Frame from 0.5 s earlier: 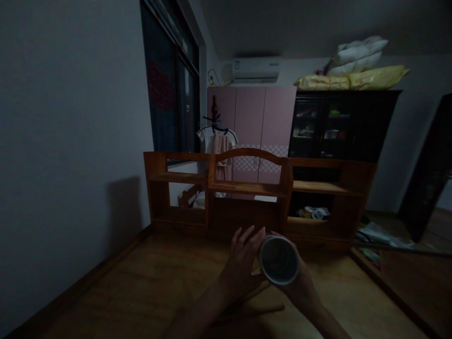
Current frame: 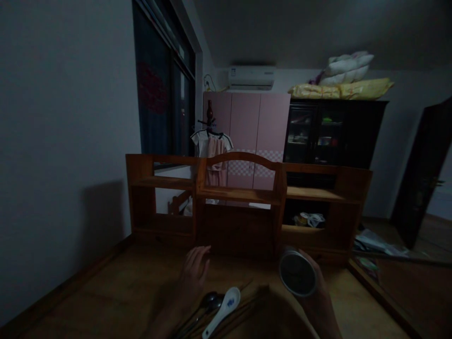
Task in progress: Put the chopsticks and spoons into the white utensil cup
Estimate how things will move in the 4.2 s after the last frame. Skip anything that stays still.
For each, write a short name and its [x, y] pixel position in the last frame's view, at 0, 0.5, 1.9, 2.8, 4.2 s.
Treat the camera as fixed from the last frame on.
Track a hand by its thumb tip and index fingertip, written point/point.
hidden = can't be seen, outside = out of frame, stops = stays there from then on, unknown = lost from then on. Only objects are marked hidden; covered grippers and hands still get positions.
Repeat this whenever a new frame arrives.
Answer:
white perforated utensil cup: [297, 271] [298, 278] [286, 299] [283, 313] [281, 301]
right hand: [293, 277]/[303, 255] [295, 283]/[306, 259] [303, 310]/[298, 298] [300, 316]/[288, 311] [298, 311]/[290, 298]

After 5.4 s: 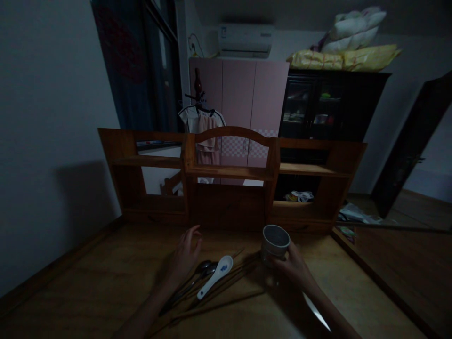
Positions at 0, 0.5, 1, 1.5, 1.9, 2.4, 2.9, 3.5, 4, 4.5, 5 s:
left hand: [199, 239]/[199, 227] [200, 239]/[200, 228] [200, 239]/[202, 230] [200, 243]/[205, 238] [200, 244]/[203, 232] [199, 243]/[202, 231] [201, 242]/[203, 231] [201, 241]/[202, 231] [200, 242]/[202, 232] [204, 241]/[207, 239] [204, 293]/[202, 288]
right hand: [271, 256]/[275, 237] [267, 257]/[272, 237] [301, 236]/[297, 230] [298, 236]/[292, 244] [297, 240]/[292, 241] stops

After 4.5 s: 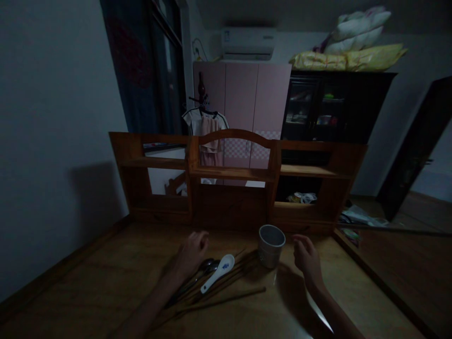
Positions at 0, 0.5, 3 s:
left hand: [207, 240]/[210, 237] [207, 288]/[205, 284] unknown

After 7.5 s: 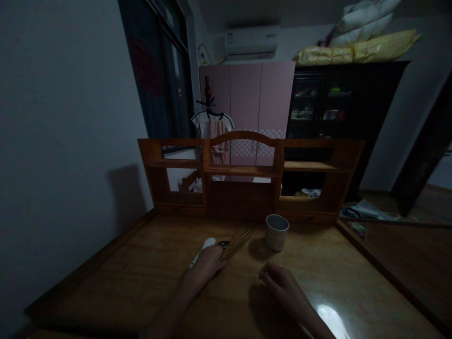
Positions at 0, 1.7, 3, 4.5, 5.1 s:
pair of wooden chopsticks: [232, 249] [238, 237] [255, 257] [250, 254] [251, 254]
left hand: [225, 262]/[222, 259] [233, 250]/[235, 246] [251, 288]/[252, 283] [251, 287]/[253, 286] [251, 284]/[256, 278]
right hand: [264, 273]/[263, 281] [262, 271]/[261, 281] [254, 254]/[256, 258] [246, 254]/[249, 252] [251, 250]/[252, 256]

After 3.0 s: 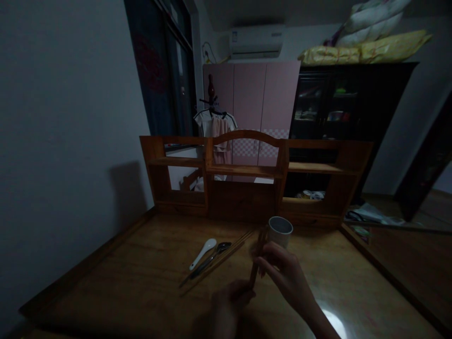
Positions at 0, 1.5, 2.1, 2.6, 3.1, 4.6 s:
right hand: [258, 259]/[259, 263] [249, 259]/[253, 256] [255, 254]/[256, 261] [260, 254]/[259, 265] [262, 254]/[255, 255] [258, 257]/[259, 240]

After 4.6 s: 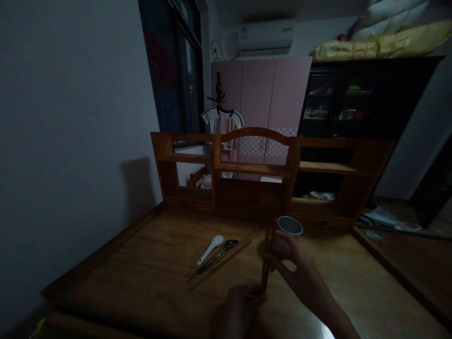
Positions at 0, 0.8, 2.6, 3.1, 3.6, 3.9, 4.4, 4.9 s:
pair of wooden chopsticks: [267, 260] [267, 260] [231, 273] [241, 263] [243, 264] [241, 271] stops
pair of wooden chopsticks: hidden hidden hidden [223, 239] [235, 247] [234, 244] [244, 239] [274, 251]
left hand: [264, 296]/[264, 288] [264, 299]/[268, 295] [209, 279]/[211, 278] [211, 265]/[208, 261] [214, 267]/[216, 260] [213, 262]/[214, 258] [230, 266]/[229, 266] [272, 284]/[278, 289]
right hand: [270, 256]/[271, 238] [269, 258]/[268, 261] [241, 248]/[248, 254] [247, 246]/[255, 246] [247, 245]/[254, 246] [246, 248]/[254, 243] [254, 234]/[250, 234] [276, 258]/[279, 267]

